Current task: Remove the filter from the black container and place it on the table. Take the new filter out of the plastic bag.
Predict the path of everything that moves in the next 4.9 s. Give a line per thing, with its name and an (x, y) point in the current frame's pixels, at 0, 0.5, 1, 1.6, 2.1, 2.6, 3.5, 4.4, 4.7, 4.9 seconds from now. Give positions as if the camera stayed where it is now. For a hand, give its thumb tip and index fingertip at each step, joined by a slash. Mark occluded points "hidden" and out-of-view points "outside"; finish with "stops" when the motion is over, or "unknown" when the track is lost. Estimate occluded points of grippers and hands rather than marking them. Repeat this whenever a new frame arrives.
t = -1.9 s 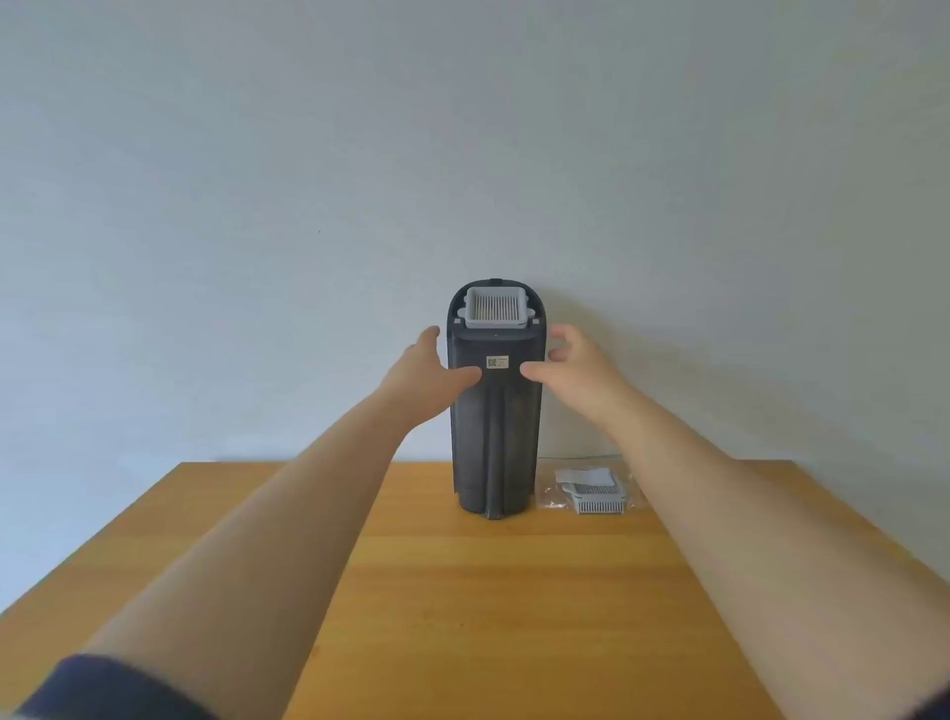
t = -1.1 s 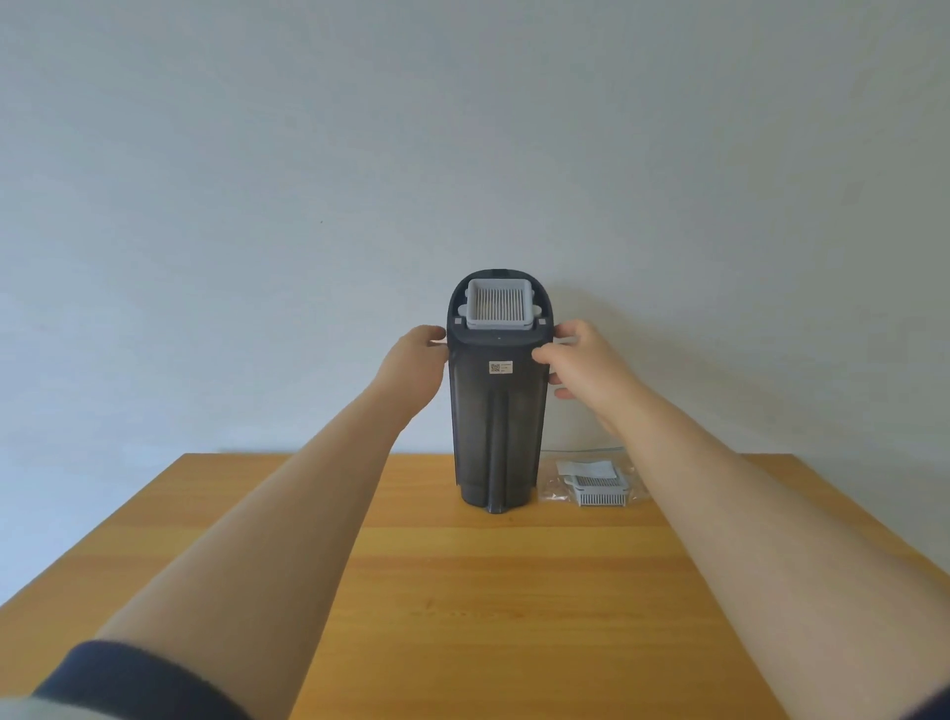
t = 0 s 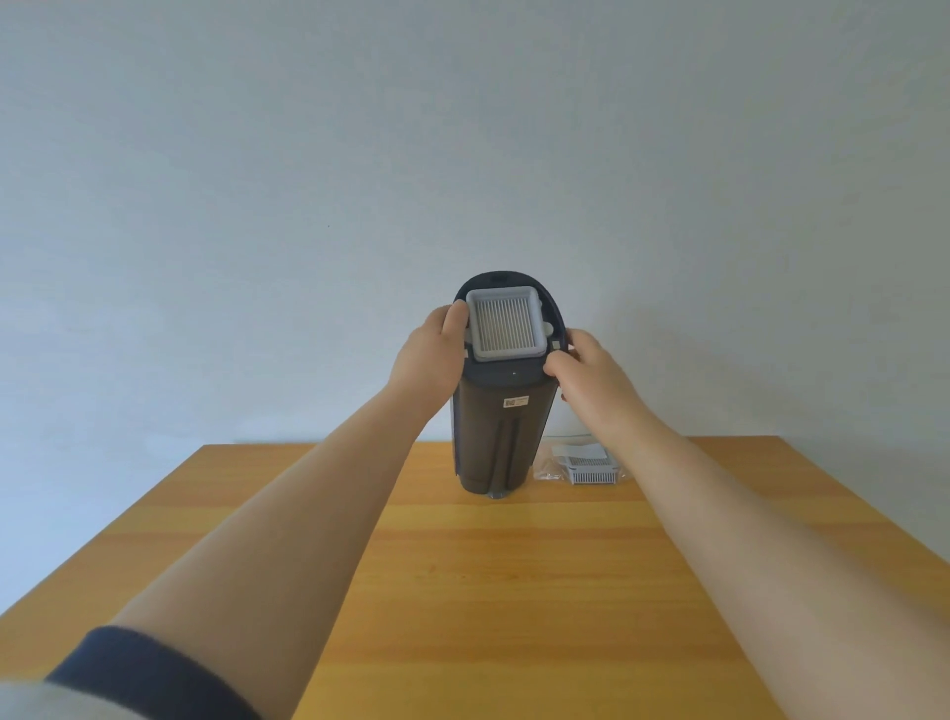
square gray pleated filter: (506, 324) (506, 324) (521, 324) (527, 324) (548, 320) (585, 317) (597, 508) (600, 516) stops
left hand: (455, 304)/(473, 323) (467, 290)/(483, 316) (476, 287)/(500, 310) (477, 286)/(505, 316) (494, 281)/(517, 315) (486, 293)/(494, 323) (478, 293)/(486, 321) (492, 288)/(501, 321) (471, 304)/(480, 311) (460, 312)/(477, 320)
right hand: (548, 357)/(541, 339) (548, 350)/(557, 317) (537, 335)/(558, 323) (554, 316)/(567, 322) (585, 315)/(588, 322) (623, 314)/(616, 327) (623, 497)/(627, 503) (513, 428)/(537, 385) (500, 411)/(525, 381) (494, 409)/(523, 378)

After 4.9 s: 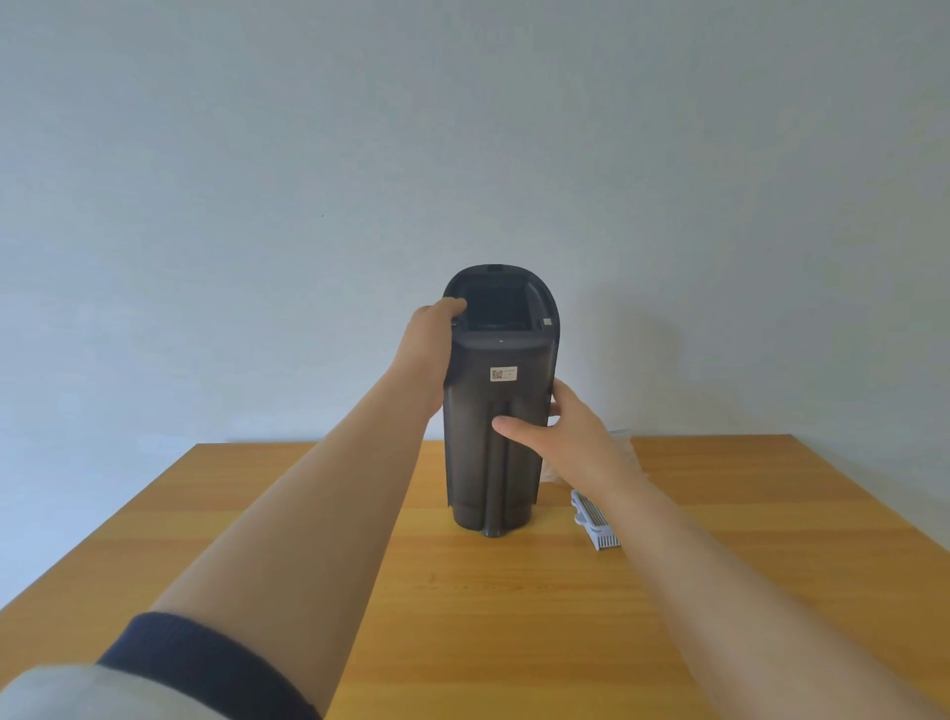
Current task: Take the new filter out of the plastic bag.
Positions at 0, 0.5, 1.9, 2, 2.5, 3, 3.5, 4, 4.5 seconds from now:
square gray pleated filter: (593, 468) (593, 468) (593, 468) (593, 468) (606, 438) (627, 446) (642, 489) (586, 540) (598, 583)
clear plastic zip bag: (623, 450) (623, 450) (623, 450) (602, 435) (612, 413) (661, 434) (708, 546) (650, 640) outside
left hand: (461, 309)/(479, 317) (443, 295)/(475, 332) (596, 466)/(583, 447) (595, 465)/(580, 455) (593, 444)/(574, 431) (592, 445)/(579, 430) (605, 485)/(605, 492) (545, 526)/(552, 528) (531, 497)/(533, 501)
right hand: (496, 412)/(527, 378) (488, 405)/(516, 377) (637, 443)/(634, 437) (630, 443)/(630, 442) (630, 446)/(625, 443) (651, 451)/(645, 435) (666, 485)/(664, 482) (643, 491)/(636, 501) (604, 503)/(599, 504)

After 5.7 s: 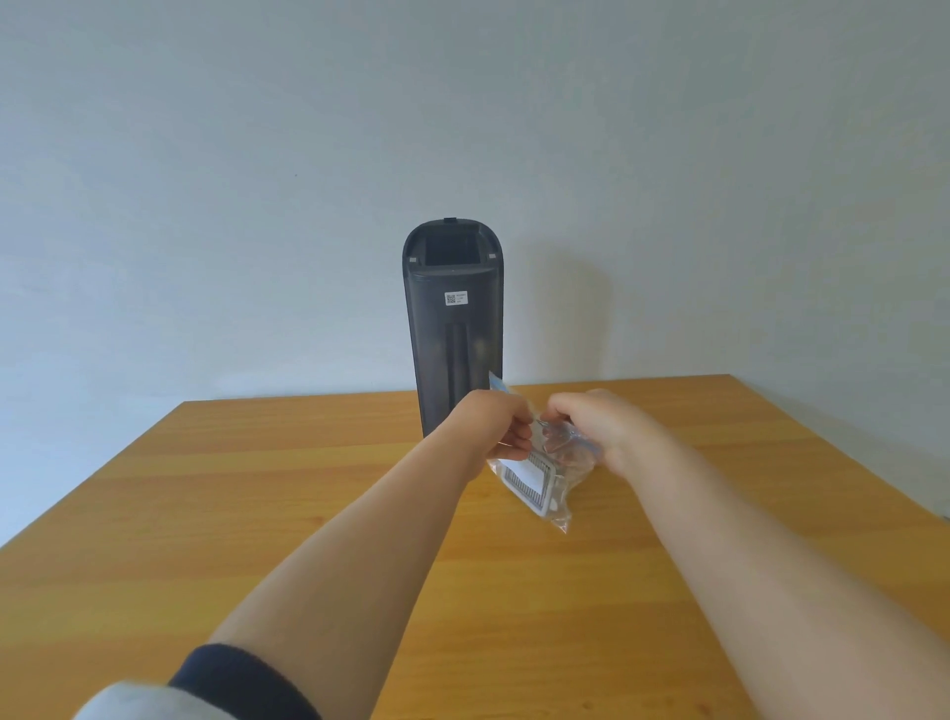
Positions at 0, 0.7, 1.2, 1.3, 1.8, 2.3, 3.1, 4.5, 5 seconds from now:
square gray pleated filter: (530, 478) (529, 481) (531, 475) (531, 463) (528, 481) (542, 476) (580, 443) (583, 443) (615, 403)
clear plastic zip bag: (537, 462) (536, 464) (538, 457) (534, 451) (532, 466) (545, 468) (573, 449) (574, 454) (583, 443)
left hand: (521, 420)/(530, 429) (517, 425)/(523, 433) (487, 432)/(498, 436) (478, 419)/(486, 416) (493, 438)/(501, 434) (503, 444)/(499, 449) (535, 451)/(526, 454) (516, 393)/(521, 432) (516, 441)/(518, 449)
right hand: (545, 421)/(541, 427) (538, 428)/(534, 431) (579, 430)/(575, 423) (588, 428)/(588, 419) (539, 443)/(554, 445) (572, 466)/(579, 462) (600, 423)/(599, 436) (595, 434)/(588, 437) (646, 410)/(639, 416)

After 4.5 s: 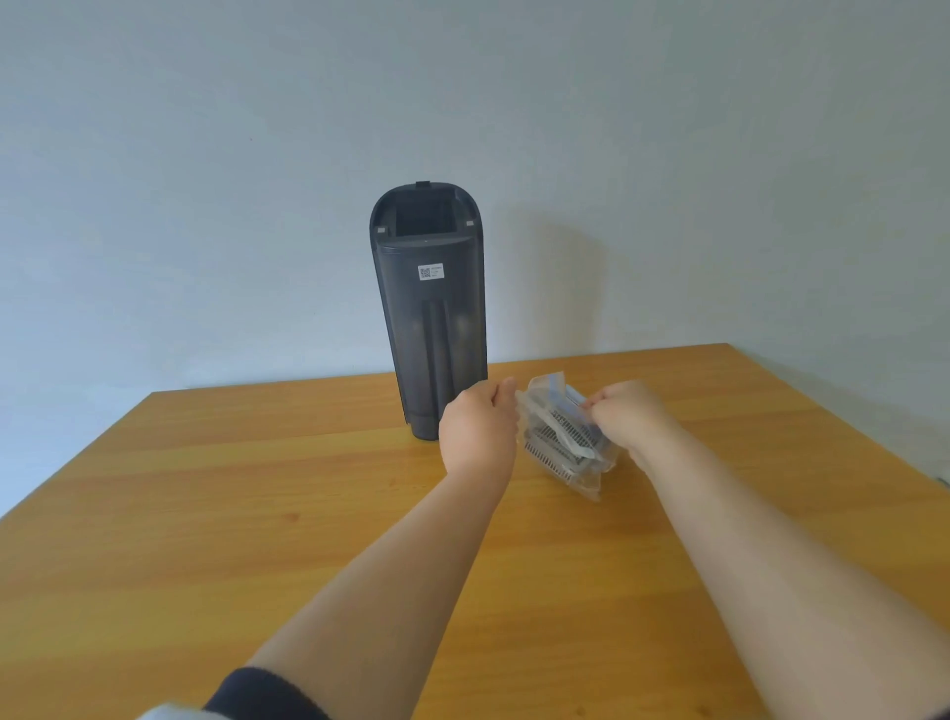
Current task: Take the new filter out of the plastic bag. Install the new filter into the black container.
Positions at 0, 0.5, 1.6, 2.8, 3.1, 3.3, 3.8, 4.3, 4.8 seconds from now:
tall black container: (432, 309) (432, 309) (432, 309) (432, 309) (432, 309) (429, 313) (435, 316) (448, 321) (462, 326)
square gray pleated filter: (574, 425) (608, 381) (557, 362) (516, 307) (505, 256) (500, 226) (499, 221) (526, 237) (536, 251)
left hand: (502, 374)/(508, 415) (504, 424)/(506, 432) (488, 385)/(510, 378) (420, 318)/(424, 337) (375, 273)/(364, 278) (386, 271)/(386, 266) (375, 274)/(391, 273) (376, 206)/(397, 248) (418, 190)/(439, 221)
right hand: (587, 414)/(580, 417) (641, 387)/(634, 393) (572, 325)/(569, 330) (545, 298)/(528, 317) (536, 250)/(520, 255) (529, 226)/(509, 238) (528, 221)/(512, 233) (562, 225)/(542, 249) (577, 234)/(555, 261)

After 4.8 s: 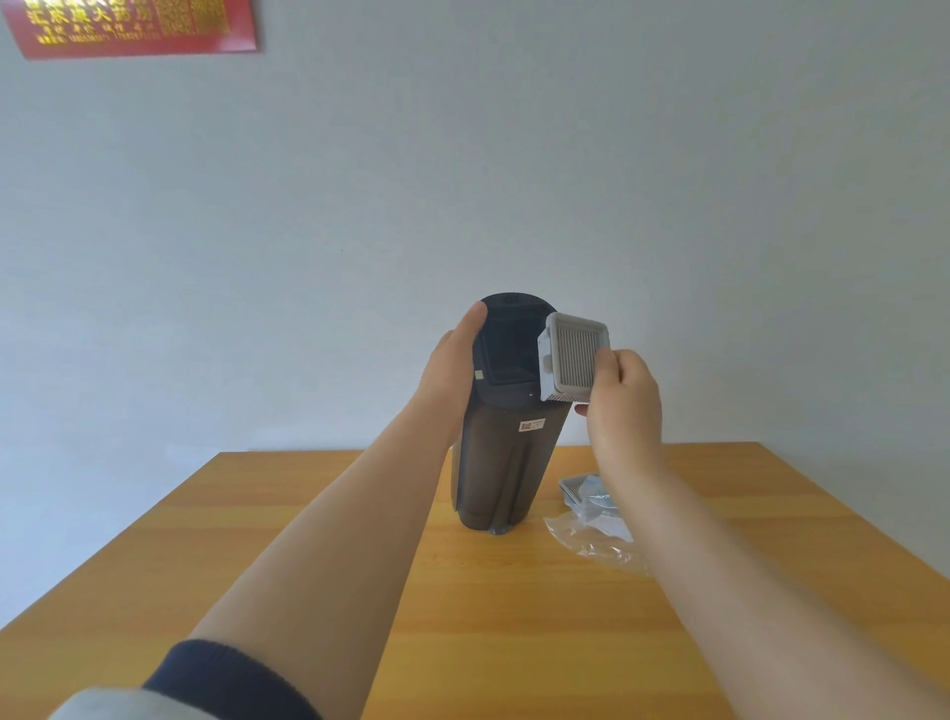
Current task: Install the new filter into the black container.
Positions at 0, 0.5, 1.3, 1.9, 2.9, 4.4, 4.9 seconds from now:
tall black container: (512, 417) (508, 416) (493, 414) (501, 414) (508, 412) stops
square gray pleated filter: (574, 358) (534, 328) (498, 332) (510, 329) (516, 338) (516, 329) (510, 325)
left hand: (481, 306)/(494, 328) (463, 299)/(498, 326) (447, 302)/(489, 328) (461, 301)/(504, 326) (484, 304)/(507, 337) (503, 333)/(500, 329) (489, 316)/(486, 323)
right hand: (609, 347)/(590, 366) (573, 309)/(561, 345) (536, 305)/(536, 307) (552, 309)/(549, 309) (542, 325)/(565, 317) (545, 320)/(554, 329) (547, 322)/(541, 326)

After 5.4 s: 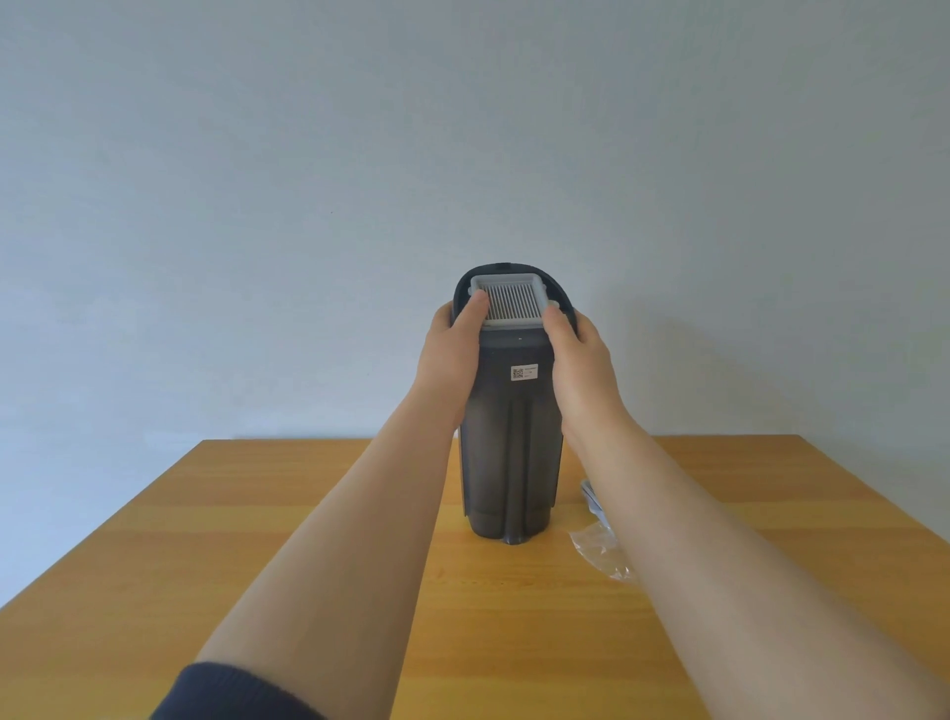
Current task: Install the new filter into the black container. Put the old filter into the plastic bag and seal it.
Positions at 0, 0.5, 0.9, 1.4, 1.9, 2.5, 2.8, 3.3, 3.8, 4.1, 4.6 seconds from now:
tall black container: (512, 404) (504, 398) (494, 393) stops
square gray pleated filter: (591, 499) (591, 499) (591, 499) (591, 499) (591, 499) (591, 499) (591, 499) (591, 499) (591, 499) (591, 499) (613, 500)
clear plastic zip bag: (600, 546) (600, 546) (600, 546) (600, 546) (600, 546) (661, 561) (645, 561) (620, 550) (595, 567) (587, 566) (599, 561)
left hand: (482, 291)/(485, 302) (469, 294)/(479, 304) (457, 291)/(475, 298) (410, 362)/(424, 378) (519, 476)/(527, 478) (577, 542)/(571, 511) (547, 524)/(555, 512) (545, 506)/(562, 493) (603, 477)/(573, 503) (569, 504)/(561, 514) (575, 484)/(566, 511)
right hand: (559, 303)/(549, 301) (538, 301)/(528, 315) (529, 300)/(522, 314) (579, 318)/(552, 343) (632, 415)/(617, 413) (666, 489)/(667, 489) (658, 503)/(664, 527) (632, 497)/(634, 523) (598, 534)/(586, 530) (610, 537)/(608, 533) (648, 487)/(661, 484)

